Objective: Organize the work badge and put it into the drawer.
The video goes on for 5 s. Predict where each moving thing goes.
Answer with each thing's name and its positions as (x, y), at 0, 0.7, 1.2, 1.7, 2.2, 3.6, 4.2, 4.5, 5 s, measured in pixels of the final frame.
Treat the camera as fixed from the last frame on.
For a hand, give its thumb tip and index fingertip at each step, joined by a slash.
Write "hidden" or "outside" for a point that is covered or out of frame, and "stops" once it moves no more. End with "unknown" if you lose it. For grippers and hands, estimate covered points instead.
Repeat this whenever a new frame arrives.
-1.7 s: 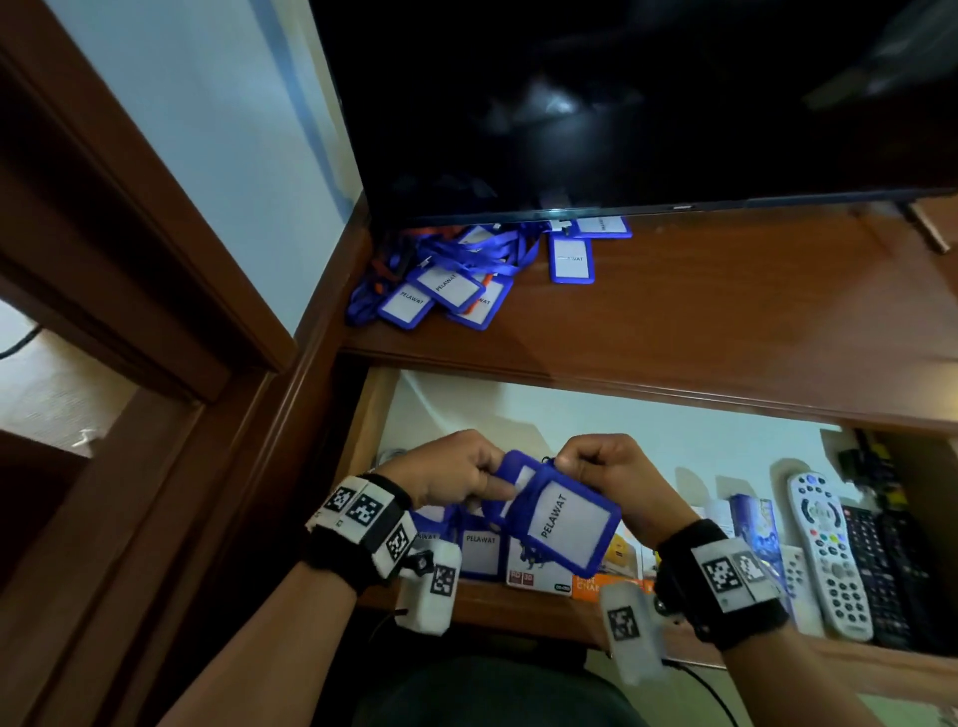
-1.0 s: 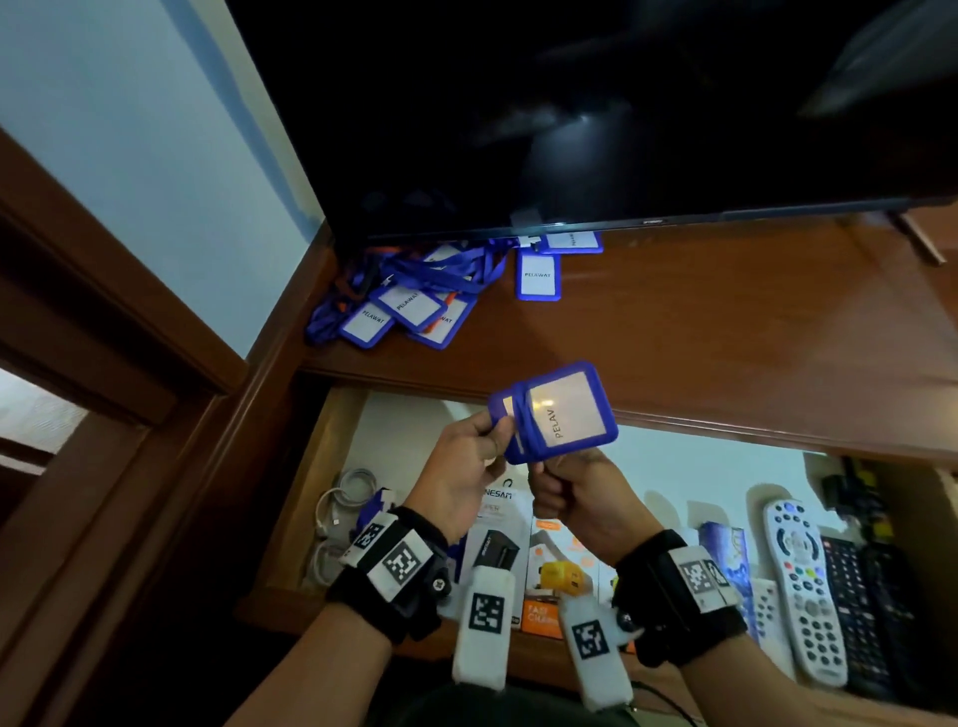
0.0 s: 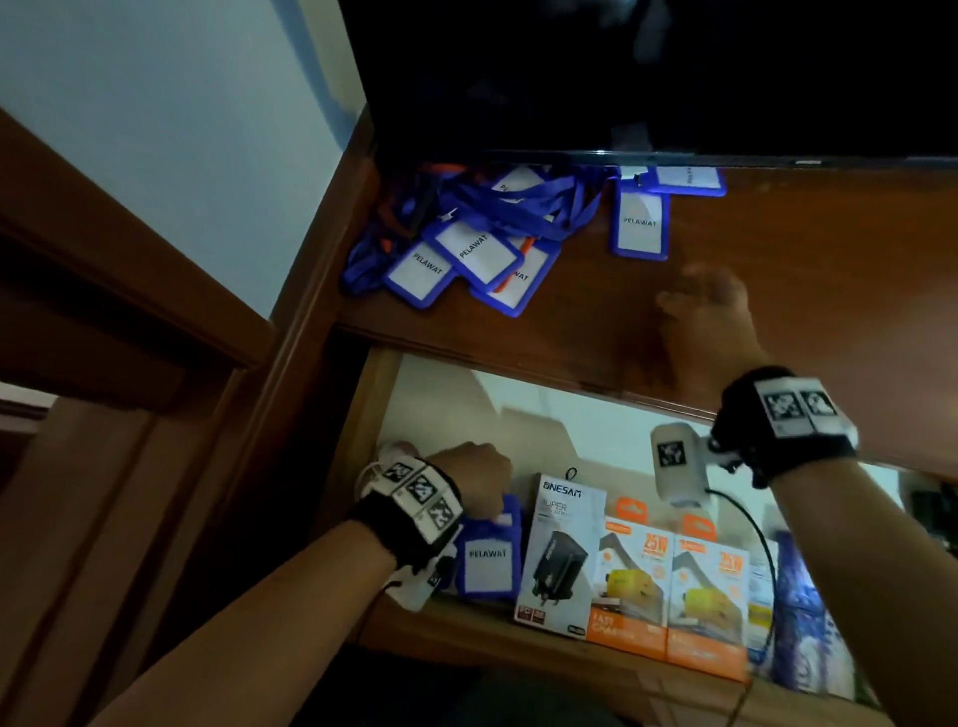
blue PELAWAT badge with lanyard: (488, 555) (488, 562) (490, 576) (490, 576) (490, 576) (490, 576) (490, 576) (490, 576) hidden
blue PELAWAT badge with lanyard: (641, 222) (648, 251) (667, 336) (670, 406) (674, 444) (708, 448) (698, 452) (687, 487) (712, 447)
left hand: (503, 514)/(480, 510) (497, 526)/(494, 507) (536, 478)/(527, 443) (656, 400)/(651, 398) (669, 419)/(675, 398) (680, 404)/(710, 377) (706, 408)/(688, 420) (728, 451)/(714, 447) (691, 421)/(678, 428)
right hand: (657, 293)/(671, 270) (614, 305)/(652, 274) (653, 369)/(704, 344) (642, 454)/(703, 387) (651, 469)/(688, 436) (841, 465)/(707, 463) (717, 484)/(706, 476) (718, 515)/(693, 499) (742, 438)/(738, 441)

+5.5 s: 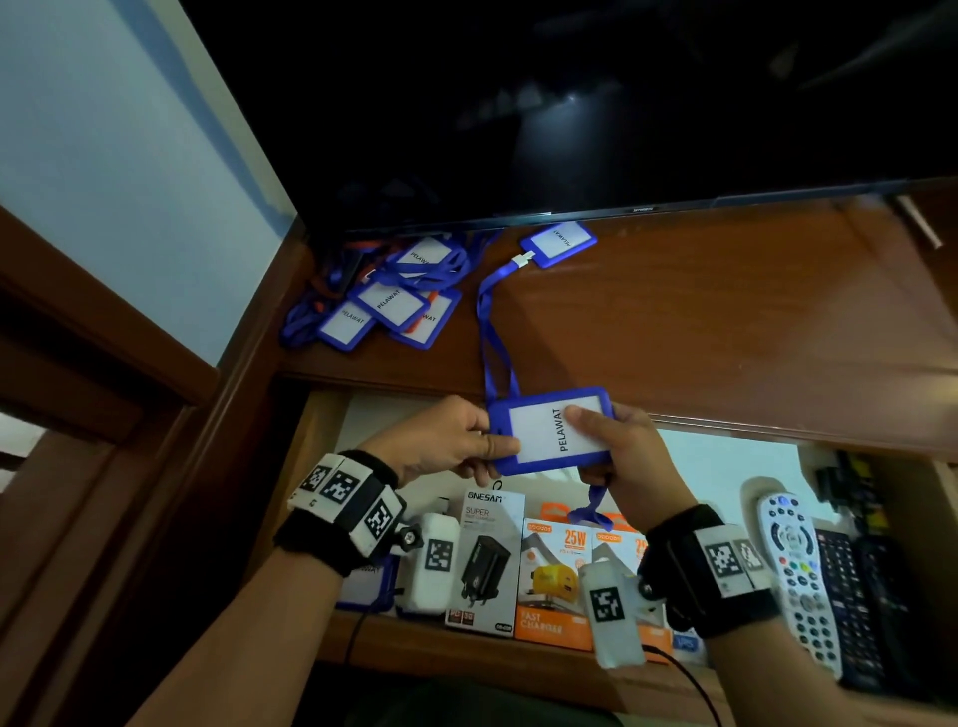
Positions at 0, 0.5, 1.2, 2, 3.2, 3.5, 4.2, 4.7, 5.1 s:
blue PELAWAT badge with lanyard: (551, 430) (528, 378) (622, 514) (585, 406) (596, 517) (595, 494) (518, 394) (426, 539) (409, 573)
left hand: (517, 442)/(506, 459) (488, 391)/(498, 401) (580, 499)/(569, 505) (526, 426)/(545, 440) (539, 499)/(543, 509) (538, 484)/(532, 499) (481, 426)/(503, 428) (402, 515)/(382, 516) (402, 522)/(402, 516)
right hand: (567, 412)/(564, 422) (543, 456)/(557, 476) (612, 470)/(627, 491) (571, 448)/(588, 483) (586, 451)/(602, 467) (583, 454)/(596, 457) (505, 448)/(497, 451) (552, 335)/(545, 335) (537, 292)/(563, 265)

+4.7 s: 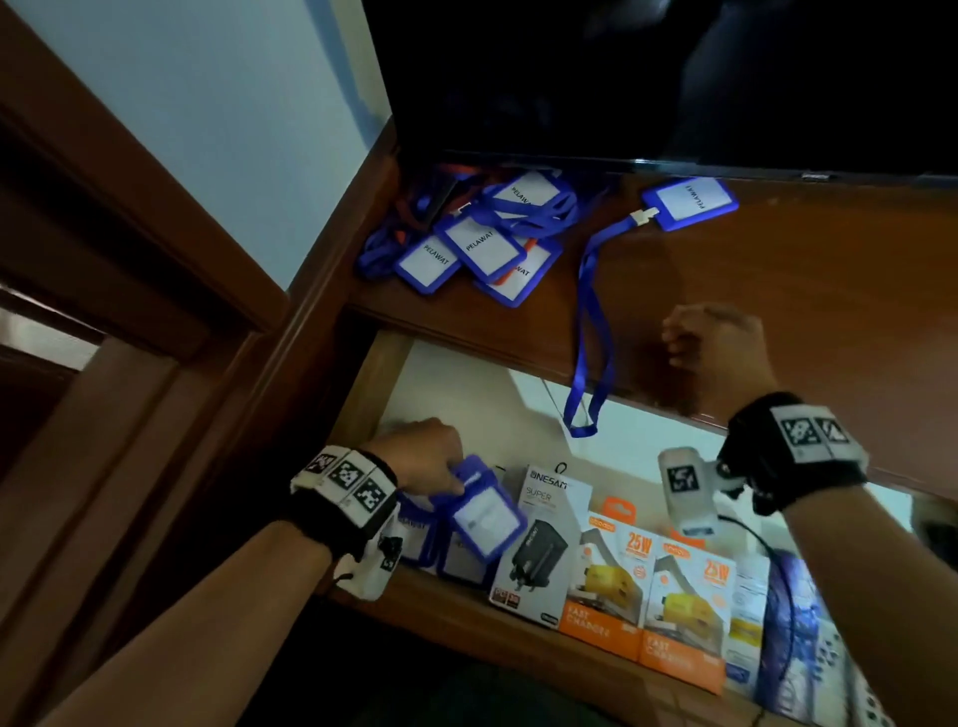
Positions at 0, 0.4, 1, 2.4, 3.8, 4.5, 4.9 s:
blue PELAWAT badge with lanyard: (482, 513) (459, 542) (469, 545) hidden (477, 530) stops
blue PELAWAT badge with lanyard: (690, 201) (690, 201) (711, 269) (587, 425) (615, 416) (600, 428) (567, 344)
left hand: (463, 486)/(440, 481) (459, 490)/(459, 482) (489, 502)/(498, 478) (589, 412)/(606, 411) (557, 406)/(560, 348) (571, 453)/(575, 440) (541, 369)/(546, 365)
right hand: (673, 321)/(668, 320) (659, 261)/(697, 232) (654, 302)/(684, 268) (592, 466)/(589, 424) (651, 431)/(643, 434) (648, 426)/(647, 468) (604, 459)/(607, 488)

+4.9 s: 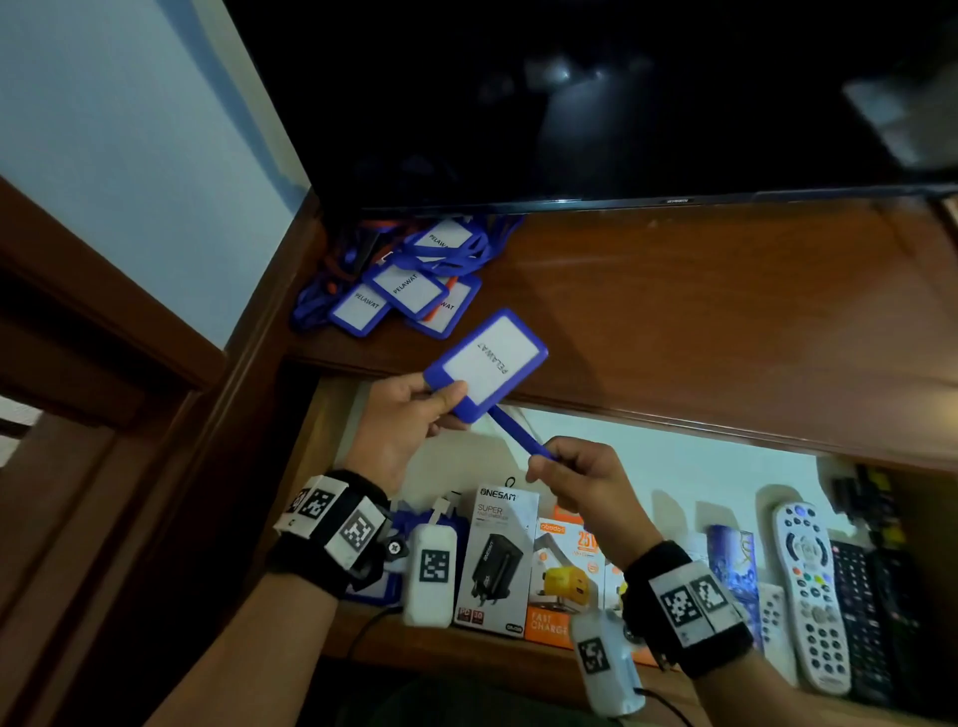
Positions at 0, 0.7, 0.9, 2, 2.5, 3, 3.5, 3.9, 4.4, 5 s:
blue PELAWAT badge with lanyard: (486, 364) (565, 498) (582, 496) (585, 574) (486, 439) (368, 527) (348, 557) (357, 559) (367, 570) (367, 570)
blue PELAWAT badge with lanyard: (406, 286) (406, 286) (406, 286) (406, 286) (406, 286) (406, 286) (406, 286) (401, 286) (421, 269) (469, 368)
left hand: (463, 387)/(466, 383) (517, 472)/(531, 469) (526, 460)/(541, 460) (532, 525)/(544, 523) (442, 443)/(461, 421) (367, 484)/(355, 492) (373, 501)/(374, 498) (377, 515)/(380, 504) (403, 466)/(397, 442) (464, 350)/(459, 336)
right hand: (527, 458)/(535, 485) (565, 432)/(578, 449) (562, 466)/(581, 483) (558, 491)/(573, 512) (474, 468)/(481, 495) (483, 398)/(470, 406) (400, 313)/(426, 275) (403, 309)/(427, 279) (449, 287)/(444, 277) (486, 394)/(470, 370)

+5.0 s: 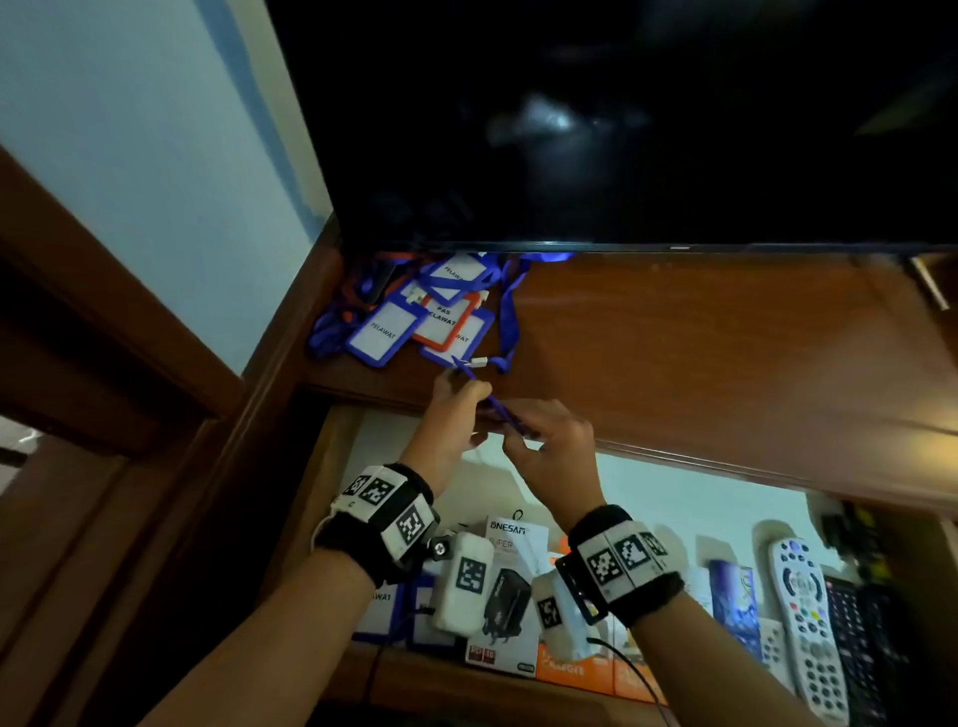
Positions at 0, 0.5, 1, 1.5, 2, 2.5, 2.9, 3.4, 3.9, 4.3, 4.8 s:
blue PELAWAT badge with lanyard: (491, 402) (540, 463) (557, 467) (559, 439) (572, 492) (571, 511) (583, 520) (544, 522) (500, 421) (527, 502) (551, 587)
left hand: (487, 384)/(479, 370) (560, 444)/(573, 421) (567, 448)/(580, 408) (552, 422)/(558, 392) (558, 444)/(563, 454) (541, 478)/(555, 480) (538, 496)/(513, 479) (500, 517)/(507, 515) (460, 437)/(473, 433) (503, 487)/(511, 487) (499, 553)/(518, 542)
right hand: (510, 429)/(493, 405) (575, 410)/(572, 382) (614, 429)/(609, 470) (581, 474)/(582, 481) (610, 504)/(609, 524) (604, 516)/(602, 530) (605, 502)/(610, 517) (559, 493)/(561, 510) (562, 504)/(566, 542) (541, 504)/(547, 530) (547, 520)/(564, 533)

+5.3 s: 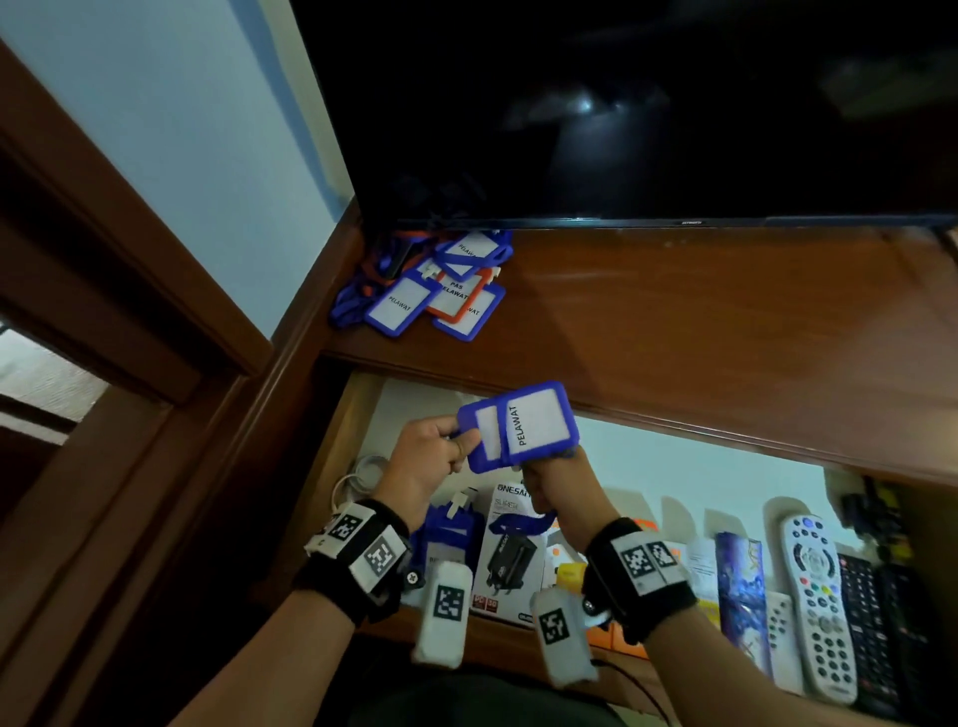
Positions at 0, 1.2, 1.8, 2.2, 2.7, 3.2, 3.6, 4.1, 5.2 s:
blue PELAWAT badge with lanyard: (518, 426) (509, 434) (429, 398) (369, 488) (366, 539) (372, 537) (386, 541) (386, 541) hidden
blue PELAWAT badge with lanyard: (401, 303) (401, 303) (401, 303) (401, 303) (400, 302) (412, 323) (474, 362) (521, 254) (904, 292)
left hand: (472, 435)/(483, 436) (463, 434)/(480, 419) (390, 400)/(406, 390) (368, 461)/(353, 463) (377, 492)/(376, 491) (406, 477)/(408, 460) (448, 328)/(471, 344) (528, 219)/(543, 184) (924, 236)/(920, 188)
right hand: (531, 465)/(527, 471) (512, 412)/(509, 419) (435, 417)/(432, 419) (434, 336)/(430, 342) (392, 306)/(414, 321) (417, 331)/(421, 331) (484, 376)/(496, 382) (591, 328)/(581, 328) outside

